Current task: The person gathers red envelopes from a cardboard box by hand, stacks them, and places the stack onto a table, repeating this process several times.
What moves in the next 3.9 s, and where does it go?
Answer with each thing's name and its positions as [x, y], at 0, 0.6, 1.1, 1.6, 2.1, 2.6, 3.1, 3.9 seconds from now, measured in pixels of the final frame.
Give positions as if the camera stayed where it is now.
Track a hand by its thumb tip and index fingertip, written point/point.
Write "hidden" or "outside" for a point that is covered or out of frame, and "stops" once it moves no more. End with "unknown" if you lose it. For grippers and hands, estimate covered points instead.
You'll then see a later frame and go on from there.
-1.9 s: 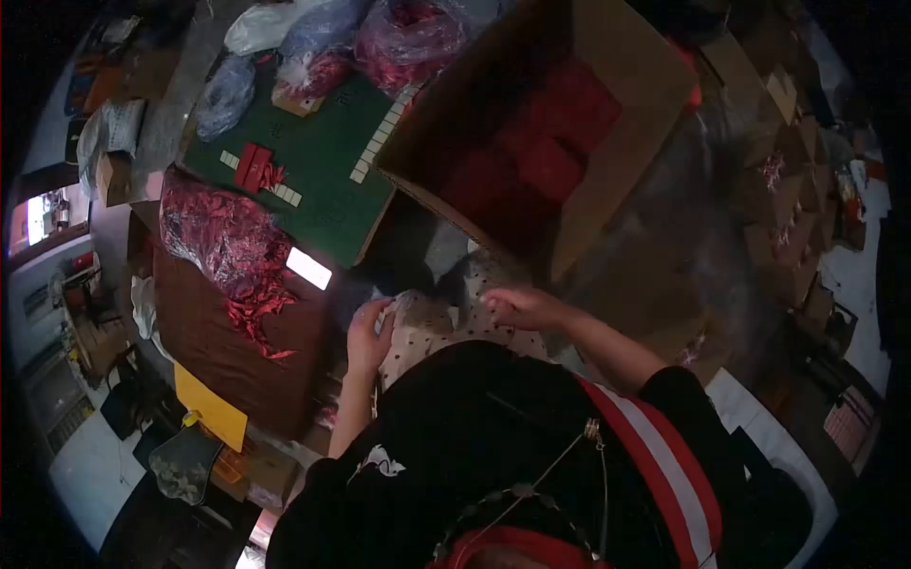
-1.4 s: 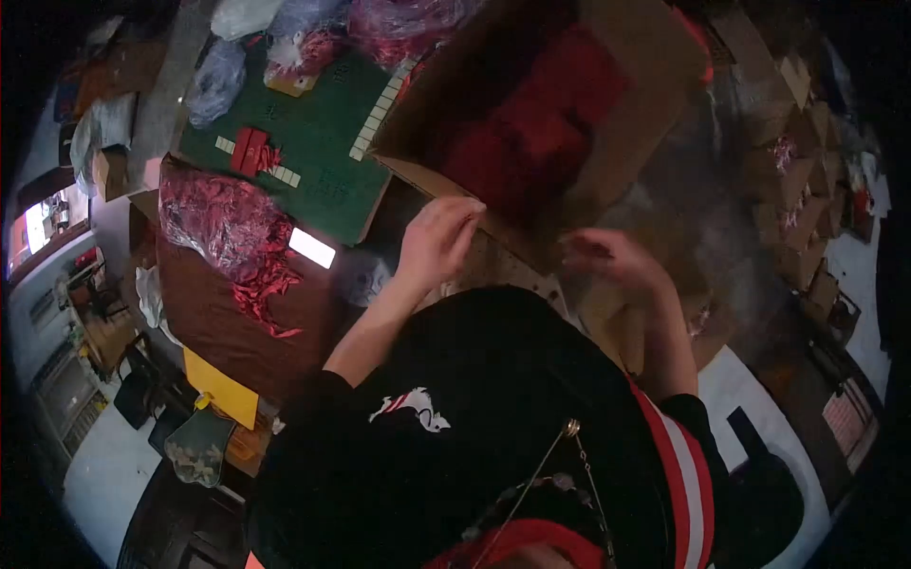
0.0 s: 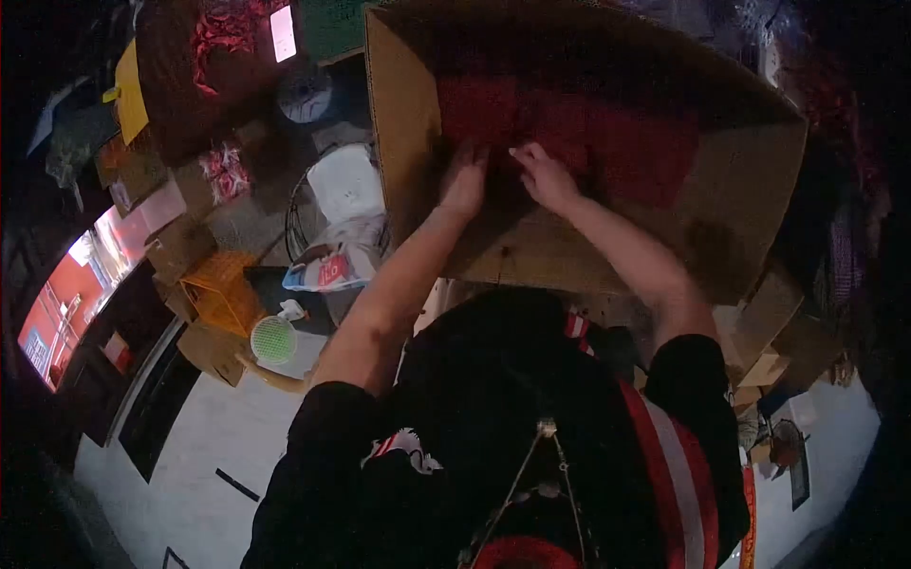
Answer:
left hand: [483, 162]/[477, 152] [478, 167]/[478, 162] [473, 181]/[471, 171] [476, 185]/[477, 184] [482, 172]/[479, 170] [475, 169]/[470, 161] [474, 170]/[471, 164] [474, 176]/[472, 171]
right hand: [524, 179]/[514, 155] [527, 152]/[523, 143] [519, 167]/[507, 150] [508, 154]/[504, 142] [505, 169]/[501, 163] stops

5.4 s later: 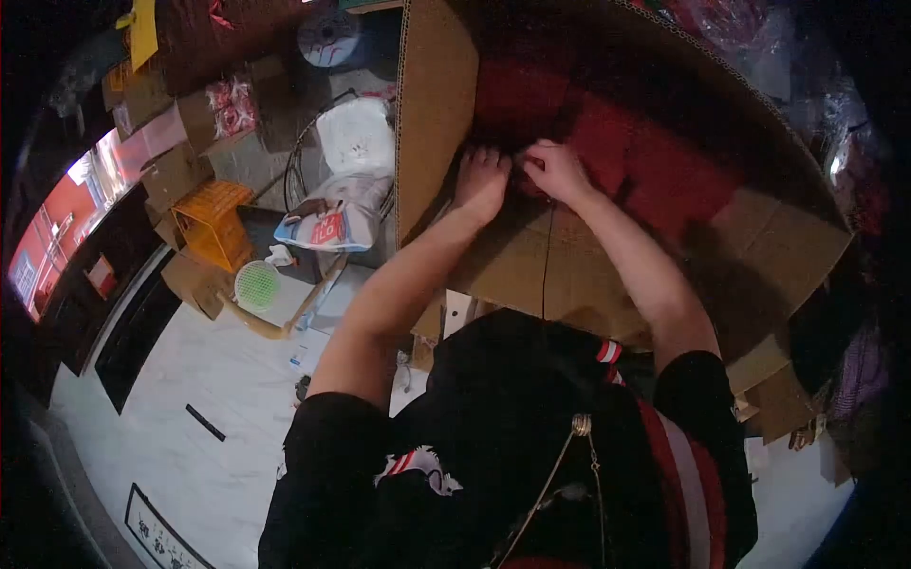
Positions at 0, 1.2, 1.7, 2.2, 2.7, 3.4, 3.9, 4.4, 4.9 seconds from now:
stack of red envelopes: [521, 182] [520, 183] [518, 185] [525, 188] [520, 190] [332, 299] [323, 321] [313, 345] [292, 294]
left hand: [499, 171]/[501, 158] [501, 177]/[499, 163] [497, 175]/[500, 156] [502, 160]/[502, 143] [488, 205]/[473, 174] [318, 324]/[321, 254] [298, 331]/[294, 290] [289, 357]/[284, 313] [261, 314]/[263, 270]
right hand: [529, 164]/[525, 154] [535, 166]/[530, 164] [532, 164]/[535, 156] [537, 163]/[542, 151] [540, 146]/[542, 136] [327, 345]/[388, 250] [311, 332]/[323, 270] [305, 341]/[306, 283] [290, 280]/[305, 224]

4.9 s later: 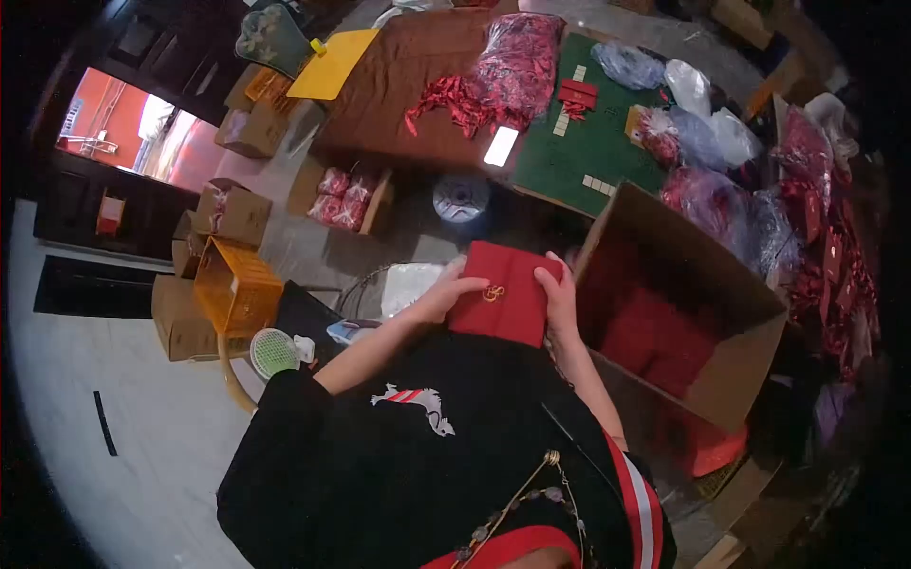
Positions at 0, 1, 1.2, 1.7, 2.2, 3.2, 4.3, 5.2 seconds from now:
stack of red envelopes: [504, 293] [332, 126] [333, 122] [332, 112] [336, 116] [336, 116] hidden hidden
left hand: [488, 284]/[494, 265] [327, 131]/[329, 132] [329, 127]/[330, 128] [326, 111]/[328, 123] [390, 177]/[388, 177] [592, 323]/[603, 327] [630, 344]/[639, 324] [623, 341]/[629, 334]
right hand: [542, 268]/[549, 253] [419, 174]/[419, 178] [430, 182]/[430, 185] [423, 171]/[422, 177] [443, 180]/[449, 183] [645, 345]/[649, 342] [655, 354]/[654, 339] [652, 341]/[654, 335]

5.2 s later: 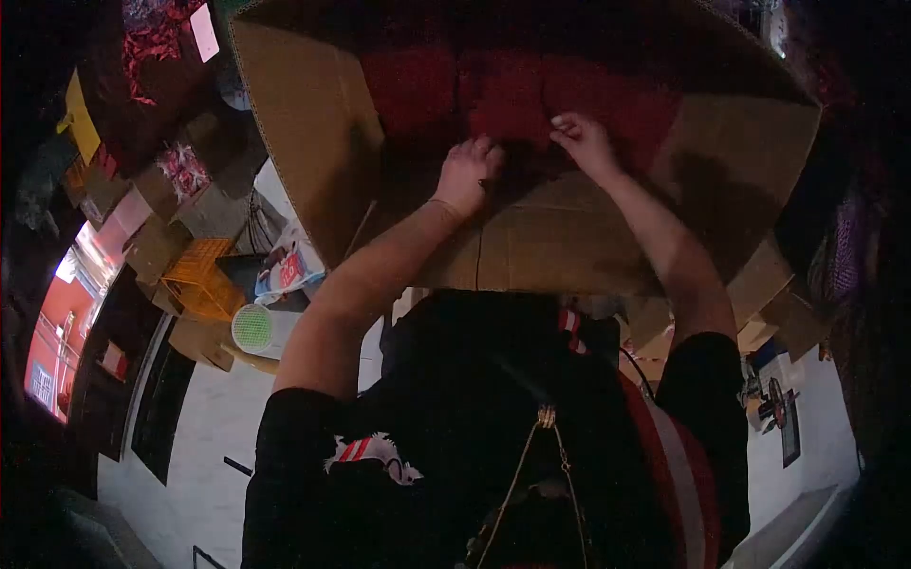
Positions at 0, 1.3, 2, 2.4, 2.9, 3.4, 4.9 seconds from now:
left hand: [485, 172]/[495, 154] [501, 162]/[496, 156] [479, 162]/[502, 139] [489, 161]/[496, 138] [498, 173]/[507, 143] [494, 161]/[501, 145] [485, 171]/[495, 136]
right hand: [554, 134]/[554, 120] [541, 140]/[539, 131] [544, 143]/[543, 139] [537, 140]/[534, 126] [540, 131]/[539, 115] [544, 118]/[541, 109] [530, 133]/[536, 111]

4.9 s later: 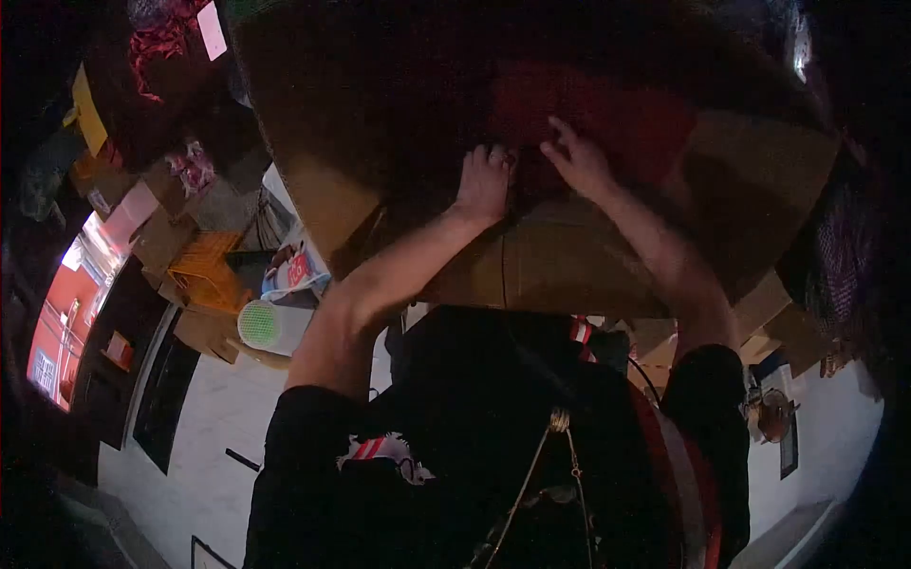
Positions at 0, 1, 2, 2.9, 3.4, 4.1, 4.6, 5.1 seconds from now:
stack of red envelopes: [538, 171] [541, 162] [256, 357] [125, 243] [77, 162] [109, 119] [103, 128] [103, 129]
left hand: [499, 185]/[510, 150] [487, 162]/[487, 122] [233, 351]/[216, 315] [135, 258]/[138, 239] [86, 192]/[92, 187] [171, 214]/[174, 209] [189, 206]/[195, 200] [138, 196]/[141, 190]
right hand: [545, 148]/[552, 124] [611, 123]/[593, 116] [258, 364]/[246, 318] [137, 256]/[140, 229] [79, 161]/[83, 149] [108, 119]/[117, 105] [101, 129]/[109, 102] [96, 103]/[97, 107]

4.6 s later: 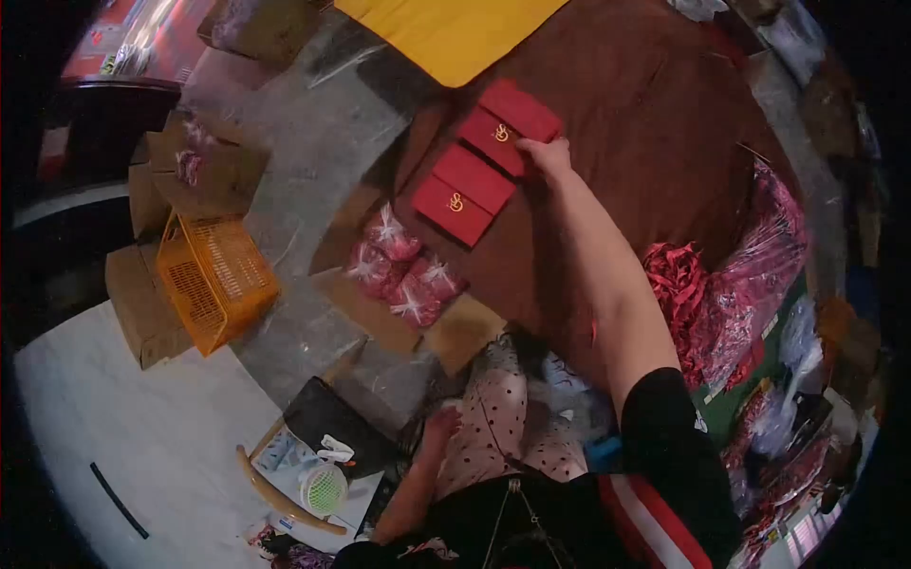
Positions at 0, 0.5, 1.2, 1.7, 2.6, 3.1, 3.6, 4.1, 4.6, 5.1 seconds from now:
left hand: [452, 414]/[456, 409] [494, 402]/[495, 393] [690, 562]/[709, 551] outside outside [601, 568]/[607, 561] outside outside outside outside
right hand: [520, 138]/[562, 142] [635, 209]/[631, 222] [708, 508]/[704, 512] outside [643, 559]/[647, 553] [638, 544]/[643, 537] outside outside outside outside

